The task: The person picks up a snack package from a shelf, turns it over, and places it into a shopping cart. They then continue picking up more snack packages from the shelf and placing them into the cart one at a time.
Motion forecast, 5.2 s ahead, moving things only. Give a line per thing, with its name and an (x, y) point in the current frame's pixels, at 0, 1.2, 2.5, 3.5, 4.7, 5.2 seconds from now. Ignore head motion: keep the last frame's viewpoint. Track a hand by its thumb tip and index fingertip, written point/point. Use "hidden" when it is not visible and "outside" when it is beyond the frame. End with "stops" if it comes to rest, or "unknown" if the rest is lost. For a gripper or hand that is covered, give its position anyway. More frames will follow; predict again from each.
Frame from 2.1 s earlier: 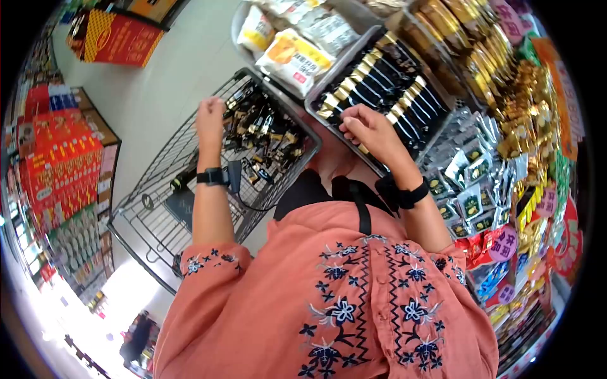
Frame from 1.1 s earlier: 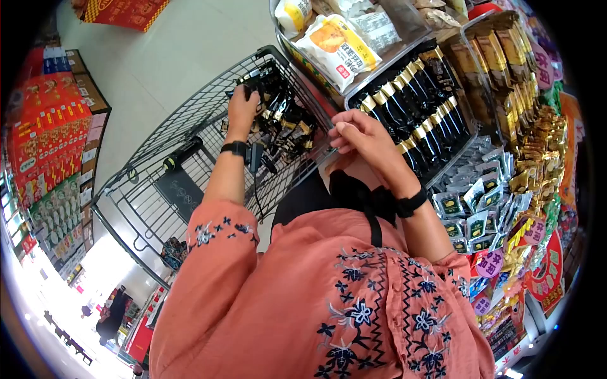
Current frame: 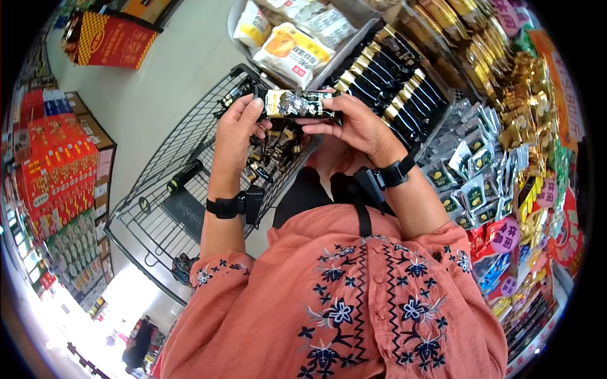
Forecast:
black and gold snack packet: (298, 104) (342, 134) (349, 106) (362, 75) (397, 46) (392, 47)
left hand: (258, 101)/(265, 98) (334, 148)/(334, 145) (330, 126)/(327, 99) (337, 72)/(352, 50) (381, 39)/(390, 23) (374, 25)/outside
right hand: (327, 98)/(310, 95) (353, 89)/(338, 107) (392, 96)/(372, 91) (389, 83)/(385, 77) (404, 64)/(411, 66) (415, 61)/(424, 64)

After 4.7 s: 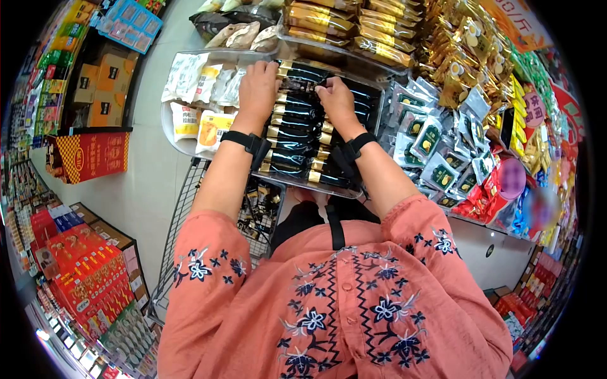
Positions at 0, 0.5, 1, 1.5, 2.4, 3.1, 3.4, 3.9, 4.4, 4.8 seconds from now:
black and gold snack packet: hidden hidden hidden (204, 186) (189, 225) (257, 185) (274, 179) (277, 174) (271, 173) (267, 166)
left hand: (279, 83)/(277, 63) (255, 84)/(239, 64) (199, 196)/(201, 197) (201, 181)/(206, 185) (203, 222)/(182, 222) (219, 197)/(228, 188) (234, 188)/(238, 185) (241, 181)/(243, 184) (237, 184)/(239, 182) (230, 187)/(234, 184)
right hand: (315, 88)/(325, 84) (317, 84)/(330, 77) (242, 201)/(241, 198) (242, 202)/(246, 202) (181, 230)/(188, 206) (278, 160)/(258, 164) (297, 154)/(275, 156) (304, 153)/(283, 154) (297, 151)/(278, 153) (294, 146)/(274, 148)

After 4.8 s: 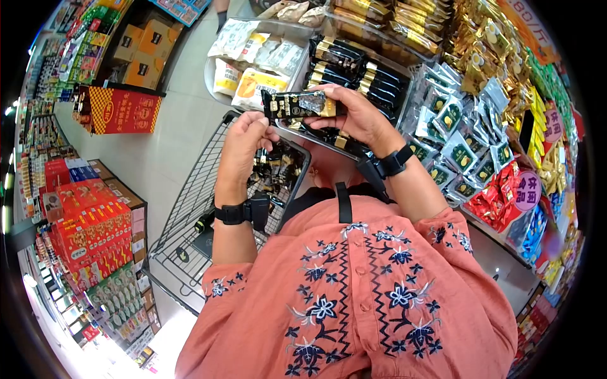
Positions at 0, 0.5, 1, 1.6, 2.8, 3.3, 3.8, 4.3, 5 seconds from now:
black and gold snack packet: (302, 104) (294, 87) (305, 113) (323, 104) (336, 67) stops
left hand: (263, 118)/(266, 119) (265, 104)/(277, 100) (302, 102)/(309, 102) (299, 104)/(302, 102) (319, 60)/(315, 43) (321, 64)/(318, 50) (320, 66)/(314, 51) (302, 69)/(300, 61) (251, 159)/(245, 160)
right hand: (329, 88)/(311, 91) (326, 81)/(307, 80) (320, 81)/(316, 79) (347, 87)/(342, 86) (350, 75)/(358, 72) (350, 74)/(359, 68) (351, 78)/(361, 73) (347, 70)/(351, 65) (266, 165)/(270, 165)

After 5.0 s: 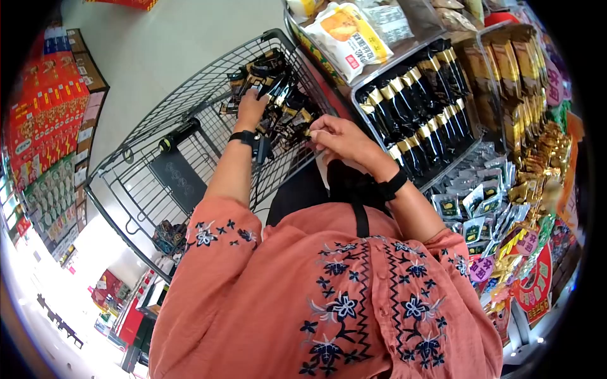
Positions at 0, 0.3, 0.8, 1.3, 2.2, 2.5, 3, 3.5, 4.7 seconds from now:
black and gold snack packet: hidden (271, 91) (255, 97) (334, 66) (444, 137) (446, 127) (461, 123) (443, 93) (435, 83)
left hand: (267, 95)/(257, 91) (271, 101)/(263, 91) (245, 111)/(252, 107) (338, 133)/(341, 106) (484, 180)/(490, 130) (490, 149)/(462, 125) (497, 155)/(476, 132) (464, 156)/(447, 127) (432, 82)/(450, 75)
right hand: (312, 134)/(312, 134) (313, 129)/(313, 130) (313, 119)/(307, 114) (408, 134)/(401, 88) (490, 176)/(470, 161) (515, 170)/(482, 156) (509, 180)/(488, 160) (470, 163)/(461, 145) (447, 106)/(446, 104)

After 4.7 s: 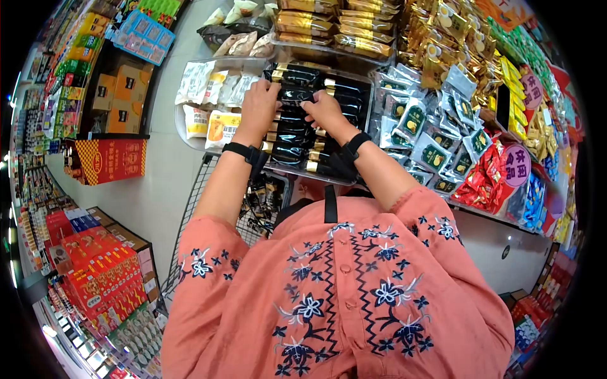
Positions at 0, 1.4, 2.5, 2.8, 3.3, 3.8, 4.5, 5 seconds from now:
black and gold snack packet: (295, 96) (287, 111) stops
black and gold snack packet: hidden hidden hidden (245, 178) (229, 188) (203, 194) (244, 153) (252, 157)
left hand: (278, 104)/(278, 89) (265, 119)/(256, 100) (253, 185)/(245, 186) (252, 186)/(247, 187) (227, 198)/(235, 196) (197, 212)/(209, 197) (222, 171)/(229, 164) (210, 155)/(222, 147)
right hand: (303, 104)/(310, 101) (312, 104)/(319, 96) (264, 164)/(266, 165) (260, 166)/(261, 168) (259, 170)/(261, 173) (218, 193)/(211, 188) (257, 136)/(241, 144) (270, 131)/(247, 152)

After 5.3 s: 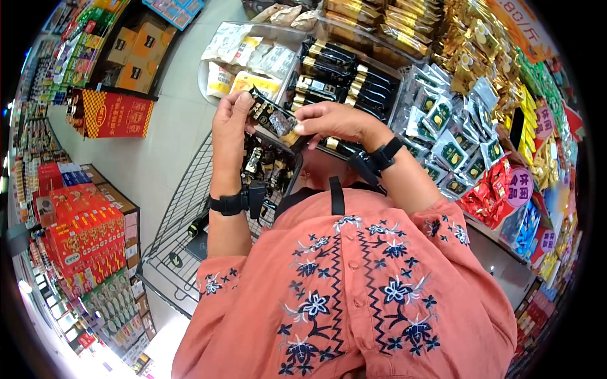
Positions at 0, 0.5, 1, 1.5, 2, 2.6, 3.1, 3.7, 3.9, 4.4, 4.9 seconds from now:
black and gold snack packet: (318, 87) (318, 87) (318, 87) (323, 75) stops
black and gold snack packet: (275, 118) (278, 95) (308, 100) (323, 81) stops
left hand: (245, 94)/(251, 94) (281, 98)/(283, 96) (297, 110)/(298, 92) (310, 99)/(318, 85) (314, 84)/(309, 62) (307, 87)/(304, 63) (308, 84)/(304, 61) (300, 81)/(293, 65) (303, 86)/(296, 65) (290, 95)/(279, 78) (307, 93)/(308, 69)
right hand: (295, 128)/(287, 128) (325, 104)/(328, 102) (338, 103)/(344, 90) (344, 82)/(346, 78) (339, 92)/(350, 79) (337, 94)/(345, 91) (337, 93)/(347, 91) (335, 92)/(344, 88) (335, 94)/(344, 91) (336, 95)/(343, 92) (338, 94)/(347, 75)

